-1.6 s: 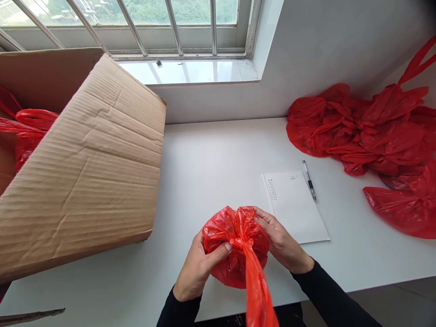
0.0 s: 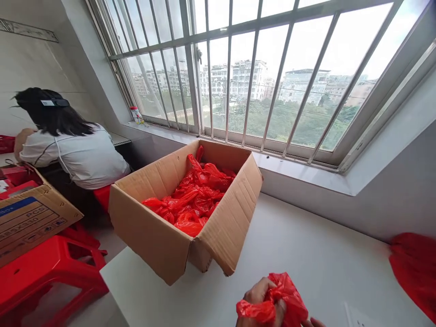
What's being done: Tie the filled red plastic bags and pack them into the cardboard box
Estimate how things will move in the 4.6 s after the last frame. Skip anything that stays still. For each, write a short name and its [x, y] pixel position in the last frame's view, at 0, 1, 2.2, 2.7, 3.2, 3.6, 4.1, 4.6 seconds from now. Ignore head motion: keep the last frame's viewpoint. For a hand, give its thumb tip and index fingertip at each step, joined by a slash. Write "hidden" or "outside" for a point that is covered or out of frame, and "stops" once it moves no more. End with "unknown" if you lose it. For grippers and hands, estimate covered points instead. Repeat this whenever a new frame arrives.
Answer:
red plastic bag: [281, 300] hidden hidden hidden hidden [238, 161] stops

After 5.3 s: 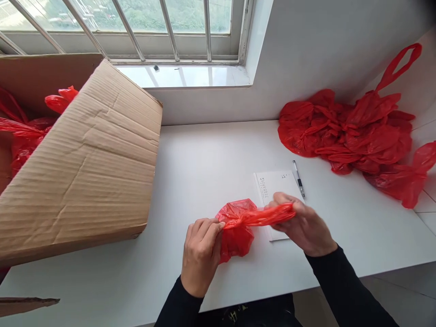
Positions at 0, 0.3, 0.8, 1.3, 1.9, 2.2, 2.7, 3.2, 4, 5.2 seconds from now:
red plastic bag: [236, 231] [234, 228] [232, 224] [235, 211] [235, 215] [238, 212] [225, 226] [237, 216] [235, 229] [239, 228]
left hand: [217, 230]/[224, 230] [221, 229]/[225, 217] [208, 229]/[211, 225] [224, 223]/[225, 217] [213, 219]/[214, 217] [210, 224]/[214, 216] [210, 238]/[216, 231] [225, 244]/[212, 249] [211, 227]/[215, 218] [230, 236]/[221, 223]
right hand: [294, 198]/[293, 214] [286, 189]/[274, 182] [262, 202]/[257, 200] [252, 204]/[249, 203] [264, 196]/[261, 192] [263, 223]/[258, 212] [248, 228]/[241, 222] [239, 239]/[233, 245] [235, 233]/[229, 236] [243, 234]/[234, 233]

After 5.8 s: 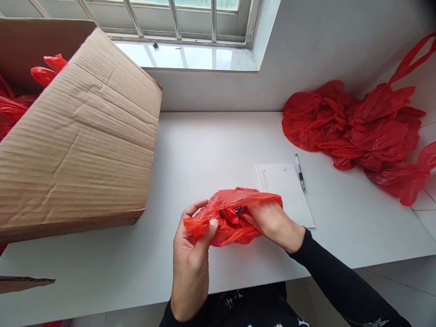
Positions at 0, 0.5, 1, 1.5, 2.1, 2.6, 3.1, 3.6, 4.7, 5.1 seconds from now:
red plastic bag: [232, 218] [236, 223] [231, 220] [229, 210] [226, 214] [218, 235] [196, 251] [218, 239] [231, 233] [237, 238]
left hand: [216, 219]/[206, 202] [213, 214]/[213, 213] [194, 220]/[212, 220] [168, 205]/[190, 200] [184, 200]/[202, 205] [181, 201]/[201, 208] [242, 238]/[251, 240] [228, 220]/[234, 208] [215, 218]/[230, 211] [217, 219]/[235, 202]
right hand: [243, 210]/[230, 203] [256, 209]/[271, 224] [266, 208]/[263, 197] [266, 190]/[256, 183] [241, 210]/[239, 213] [235, 234]/[233, 234] unknown

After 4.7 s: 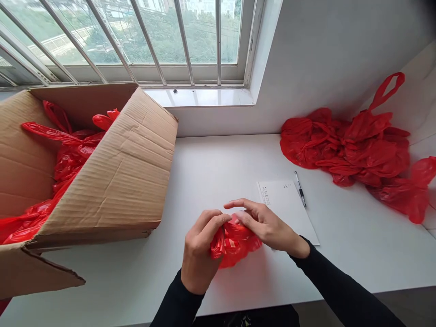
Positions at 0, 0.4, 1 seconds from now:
left hand: [221, 228]/[234, 221] [223, 230]/[238, 213] [206, 254]/[210, 231]
right hand: [236, 215]/[226, 215] [237, 215]/[237, 221] [263, 197]/[257, 195]

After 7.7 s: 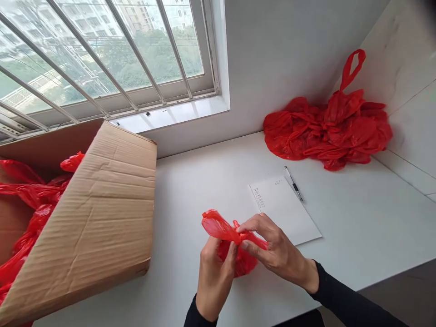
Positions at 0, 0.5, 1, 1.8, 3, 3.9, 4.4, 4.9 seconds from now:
red plastic bag: [238, 250] [238, 251] [237, 250] [239, 245] [233, 254] [221, 268] [216, 270] [211, 269]
left hand: [236, 241]/[237, 235] [227, 246]/[228, 242] [215, 254]/[215, 250] [221, 257]/[214, 243] [208, 270]/[206, 254] [210, 261]/[206, 269] [193, 277]/[196, 264] [198, 291]/[199, 270]
right hand: [244, 245]/[238, 235] [270, 208]/[259, 211] [254, 229]/[248, 225] [262, 240]/[264, 233] [254, 261]/[246, 262] [240, 260]/[229, 260] [227, 273]/[232, 276] [234, 246]/[237, 254]

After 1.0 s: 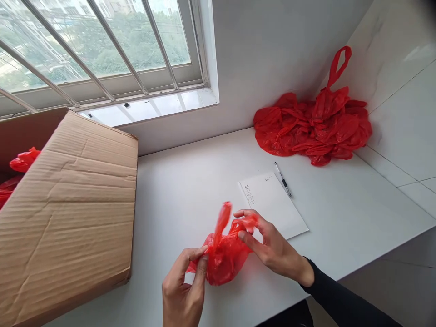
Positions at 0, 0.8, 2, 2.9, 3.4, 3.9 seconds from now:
red plastic bag: [225, 255] [227, 251] [220, 260] [208, 276] [202, 278] [198, 277]
left hand: [203, 259]/[203, 254] [208, 262]/[202, 248] [193, 279]/[191, 262] [196, 268]/[192, 277] [177, 287]/[182, 271] [184, 300]/[185, 278]
right hand: [243, 230]/[238, 225] [252, 241]/[254, 234] [244, 263]/[236, 265] [230, 262]/[218, 263] [216, 277]/[221, 280] [224, 247]/[227, 255]

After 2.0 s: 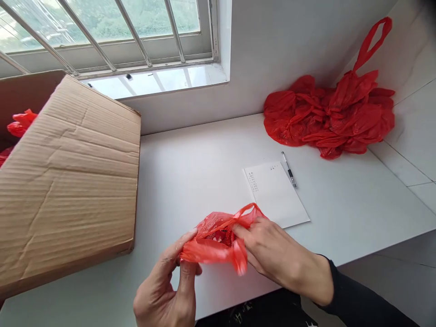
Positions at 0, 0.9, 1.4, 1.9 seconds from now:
red plastic bag: [221, 238] [209, 250] [204, 252] [201, 250]
left hand: [193, 254]/[191, 238] [196, 244]/[191, 252] [176, 260]/[181, 246] [182, 272]/[184, 252]
right hand: [242, 244]/[234, 245] [228, 242]/[216, 242] [214, 255]/[219, 257] [223, 228]/[225, 236]

